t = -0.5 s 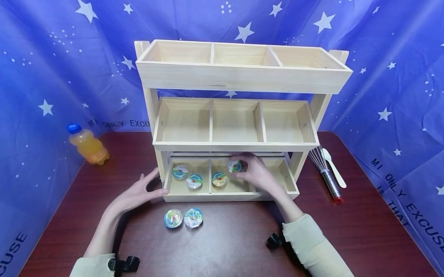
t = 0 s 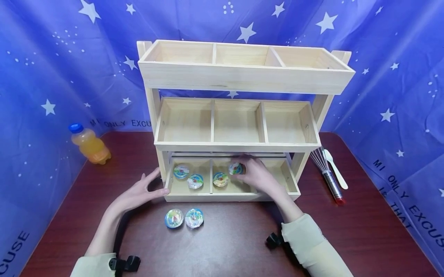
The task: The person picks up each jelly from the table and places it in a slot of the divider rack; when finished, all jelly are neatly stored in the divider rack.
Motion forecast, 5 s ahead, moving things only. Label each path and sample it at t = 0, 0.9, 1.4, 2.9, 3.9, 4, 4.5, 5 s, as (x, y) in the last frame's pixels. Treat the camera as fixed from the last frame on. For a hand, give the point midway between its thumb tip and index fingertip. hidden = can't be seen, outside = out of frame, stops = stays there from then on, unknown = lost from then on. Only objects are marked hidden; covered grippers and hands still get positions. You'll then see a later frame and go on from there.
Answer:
right hand: (233, 171) (233, 174) (235, 172) (202, 183) (191, 217) (191, 219) (193, 225) (194, 226)

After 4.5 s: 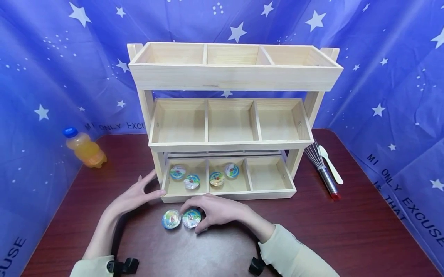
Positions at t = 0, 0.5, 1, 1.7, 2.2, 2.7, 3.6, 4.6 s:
jelly cup with colorful lid: (191, 219) (193, 220) (201, 212) (220, 188) (240, 174) (252, 164) (255, 166) (256, 169)
right hand: (190, 225) (191, 226) (199, 219) (219, 192) (240, 175) (250, 165) (256, 168) (256, 171)

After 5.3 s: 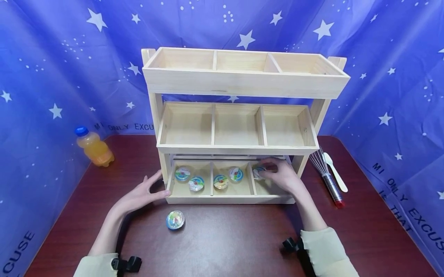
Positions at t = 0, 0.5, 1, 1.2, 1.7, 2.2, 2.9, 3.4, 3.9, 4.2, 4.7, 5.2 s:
yellow jelly cup with colorful lid: (176, 220) (176, 220) (176, 220) (176, 220) (176, 220) (176, 220) (176, 220) (176, 220) (176, 219) (180, 216) (189, 206) (212, 189)
right hand: (263, 168) (240, 164) (207, 172) (196, 179) (176, 204) (172, 218) (175, 225) (175, 224) (175, 222) (178, 218) (188, 208) (212, 191)

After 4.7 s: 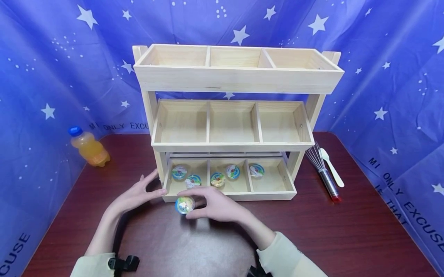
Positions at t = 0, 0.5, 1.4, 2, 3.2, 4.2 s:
yellow jelly cup with colorful lid: (185, 205) (208, 187) (257, 171) (268, 172) (269, 181) (268, 181)
right hand: (184, 207) (208, 189) (258, 173) (269, 172) (271, 182) (271, 175)

